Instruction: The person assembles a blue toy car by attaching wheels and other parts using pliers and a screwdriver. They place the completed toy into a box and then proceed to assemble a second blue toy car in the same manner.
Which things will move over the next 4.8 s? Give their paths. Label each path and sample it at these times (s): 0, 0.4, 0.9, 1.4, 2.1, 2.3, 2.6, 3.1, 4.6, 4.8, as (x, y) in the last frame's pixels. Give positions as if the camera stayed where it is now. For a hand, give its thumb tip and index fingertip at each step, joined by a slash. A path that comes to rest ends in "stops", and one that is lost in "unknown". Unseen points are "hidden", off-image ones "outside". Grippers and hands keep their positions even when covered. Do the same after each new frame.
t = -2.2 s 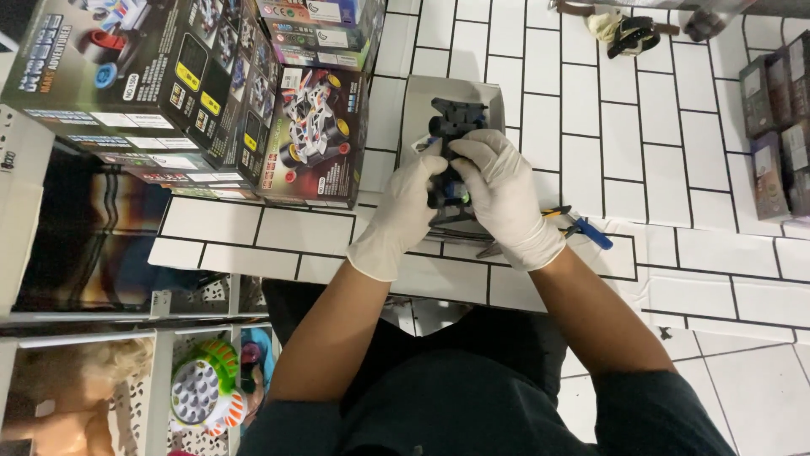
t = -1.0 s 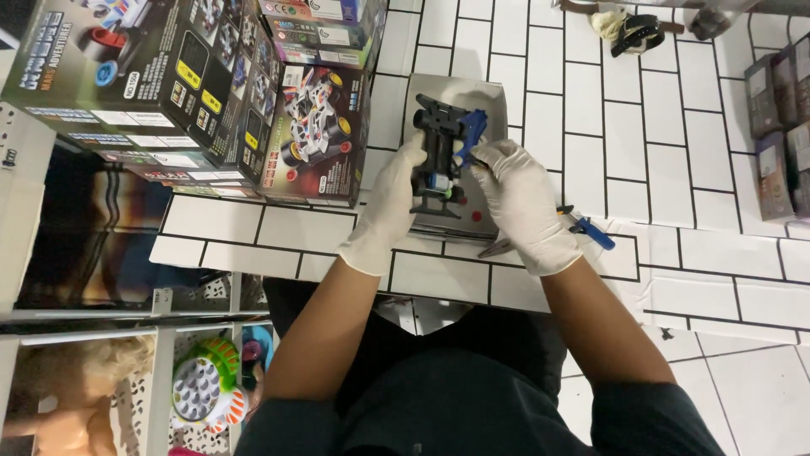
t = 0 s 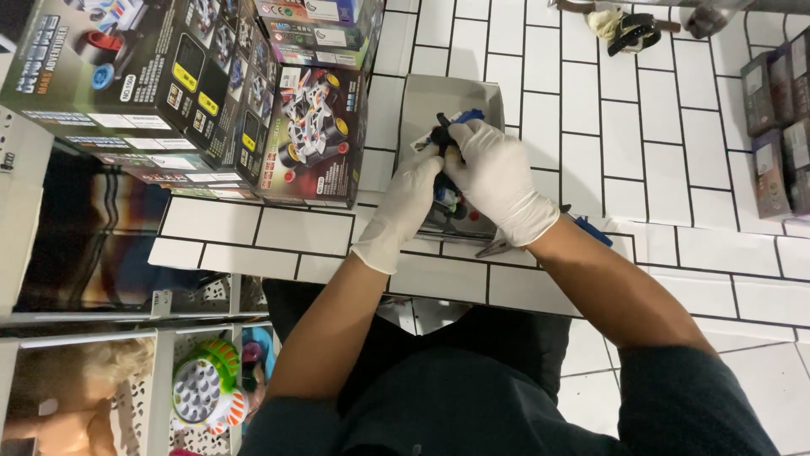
black toy car chassis: (444, 167) (443, 162) (442, 153) (443, 152) (430, 149) (431, 148) (449, 156) (396, 138) (444, 182) (444, 182)
small electric motor: (445, 196) (441, 192) (437, 183) (436, 185) (428, 180) (428, 181) (440, 192) (393, 173) hidden hidden
thin metal axle: hidden hidden hidden hidden (431, 122) (431, 122) (473, 136) (534, 158) (454, 126) (454, 122)
small black wheel: (439, 134) (431, 131) (424, 119) (426, 122) (408, 118) (406, 119) (421, 129) hidden hidden hidden
left hand: (448, 157)/(460, 151) (434, 148)/(445, 142) (431, 142)/(425, 130) (430, 144)/(427, 131) (412, 143)/(407, 132) (415, 140)/(406, 102) (440, 120)/(423, 106) (380, 96)/(374, 100) (459, 120)/(455, 124) (457, 125)/(448, 120)
right hand: (454, 150)/(458, 143) (457, 144)/(454, 134) (458, 152)/(461, 136) (454, 139)/(457, 138) (467, 134)/(470, 132) (469, 143)/(475, 123) (463, 139)/(460, 142) (543, 132)/(530, 147) (455, 138)/(454, 129) (456, 135)/(450, 127)

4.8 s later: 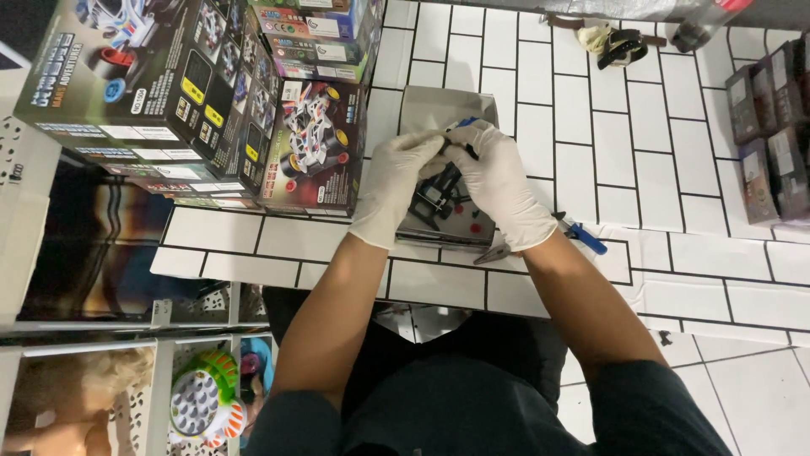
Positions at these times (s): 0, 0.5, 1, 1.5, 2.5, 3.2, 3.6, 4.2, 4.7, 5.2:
black toy car chassis: (439, 191) (439, 191) (439, 191) (439, 191) (439, 191) (439, 191) (439, 191) (439, 191) (439, 191) (449, 169)
small black wheel: hidden hidden hidden hidden (453, 129) (523, 116) (463, 144) hidden hidden (441, 119)
left hand: (450, 137)/(442, 132) (438, 135)/(430, 133) (427, 131)/(428, 130) (420, 135)/(419, 135) (466, 147)/(469, 156) (425, 146)/(432, 144) (462, 134)/(461, 158) (444, 131)/(454, 146) (442, 117)/(435, 130) (443, 167)/(431, 161)
right hand: (450, 146)/(444, 139) (447, 146)/(448, 138) (444, 148)/(442, 143) (424, 141)/(428, 136) (457, 131)/(451, 113) (527, 107)/(517, 98) (460, 144)/(467, 129) (451, 142)/(448, 134) (451, 137)/(445, 125) (442, 206)/(455, 202)

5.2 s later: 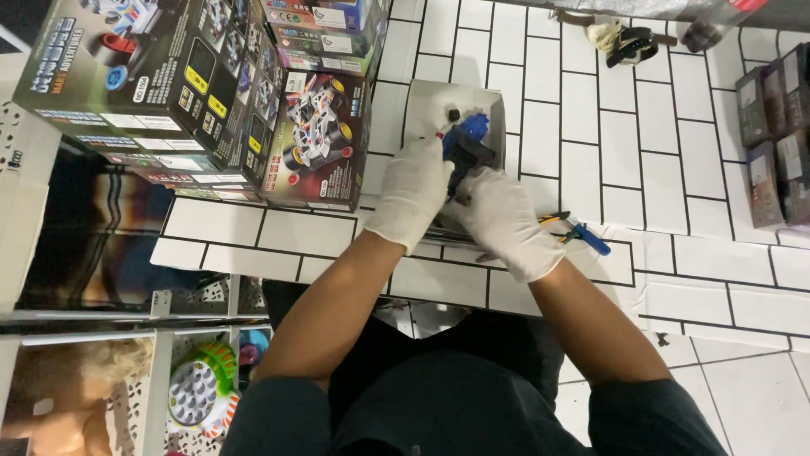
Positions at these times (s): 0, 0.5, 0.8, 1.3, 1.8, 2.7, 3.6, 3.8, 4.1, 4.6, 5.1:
black toy car chassis: (461, 167) (475, 137) (481, 137) (492, 141) (461, 162) stops
left hand: (449, 163)/(437, 157) (484, 142)/(468, 147) (458, 131)/(452, 135) (481, 141)/(474, 141) (447, 157)/(427, 162) (492, 179)/(491, 184) (475, 154)/(469, 153) (440, 120)/(435, 106) (443, 132)/(433, 115) (452, 149)/(445, 129) (451, 143)/(458, 136)
right hand: (448, 203)/(461, 200) (477, 190)/(488, 167) (475, 182)/(482, 160) (492, 182)/(491, 191) (493, 186)/(487, 174) (489, 190)/(491, 182) (488, 161)/(483, 151) (488, 140)/(487, 130) (479, 112)/(469, 105) (529, 141)/(507, 115) (529, 193)/(519, 170)

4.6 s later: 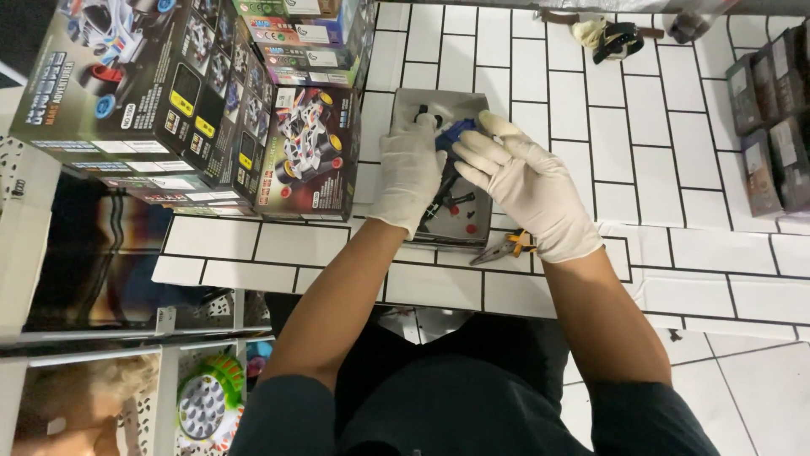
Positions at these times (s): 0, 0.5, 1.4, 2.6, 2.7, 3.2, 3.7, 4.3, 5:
black toy car chassis: (444, 175) (444, 175) (432, 149) (432, 193) (437, 195) (426, 189) (418, 212) (403, 192) (394, 221)
thin metal axle: hidden hidden hidden (457, 163) (460, 165) (467, 165) (464, 183) (459, 150) (464, 163)
left hand: (441, 154)/(433, 134) (439, 148)/(446, 140) (397, 164)/(373, 126) (455, 162)/(441, 142) (458, 167)/(443, 144) (455, 157)/(449, 142) (460, 187)/(453, 154) (428, 172)/(421, 143) (458, 172)/(459, 180)
right hand: (509, 143)/(486, 118) (515, 194)/(505, 171) (462, 161)/(463, 144) (473, 170)/(470, 176) (474, 174)/(470, 182) (484, 167)/(475, 170) (465, 169)/(454, 155) (475, 155)/(457, 134) (463, 161)/(459, 178)

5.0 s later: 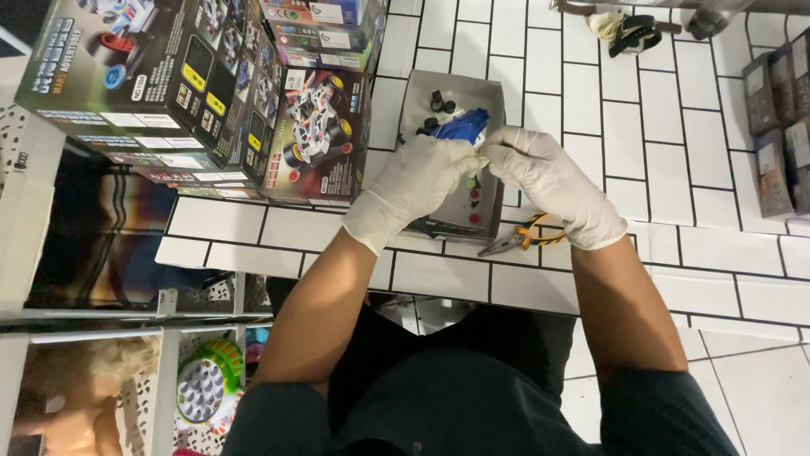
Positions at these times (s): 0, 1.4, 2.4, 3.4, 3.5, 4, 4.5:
black toy car chassis: (425, 215) (425, 215) (425, 215) (425, 215) (425, 215) (425, 215) (423, 182)
thin metal axle: (482, 151) (482, 141) (462, 117) hidden hidden hidden (440, 128)
small black wheel: hidden hidden hidden (475, 119) (477, 119) (450, 108) (451, 109)
left hand: (476, 160)/(476, 168) (494, 129)/(484, 140) (470, 104)/(463, 122) (480, 99)/(472, 122) (481, 99)/(471, 124) (450, 117)/(448, 122) (420, 184)/(392, 156)
right hand: (483, 148)/(477, 166) (481, 148)/(482, 132) (464, 121)/(459, 109) (484, 121)/(479, 112) (488, 115)/(484, 106) (480, 133)/(474, 122) (462, 167)/(473, 167)

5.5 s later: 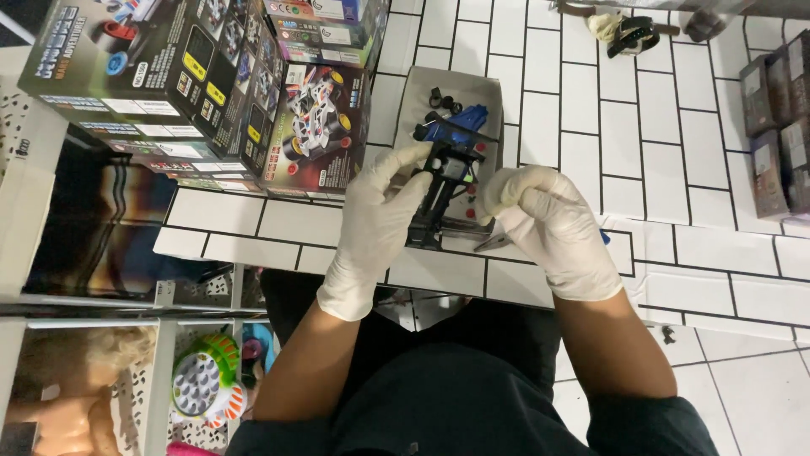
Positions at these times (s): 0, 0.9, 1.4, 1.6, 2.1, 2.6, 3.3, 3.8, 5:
black toy car chassis: (443, 184) (431, 202) (421, 180) (419, 177) (412, 164) (412, 164) (412, 164) (412, 164) hidden
yellow-handled pliers: (494, 239) (494, 239) (494, 239) (494, 239) (521, 229) (539, 203) (490, 178) (483, 183) (502, 170)
small electric motor: (453, 166) (464, 189) (475, 169) (474, 173) (468, 160) (461, 147) hidden hidden hidden
left hand: (432, 175)/(431, 145) (436, 188)/(435, 168) (411, 161)/(404, 153) (463, 165)/(446, 148) (464, 165)/(478, 154) (447, 146)/(475, 139) (445, 147)/(473, 149) (431, 137)/(448, 145) (445, 100)/(454, 102)
right hand: (516, 193)/(502, 198) (453, 182)/(453, 176) (480, 157)/(474, 147) (481, 162)/(473, 151) (530, 253)/(525, 207) (555, 233)/(537, 188) (501, 189)/(478, 169) (487, 204)/(479, 169) (498, 190)/(495, 159)

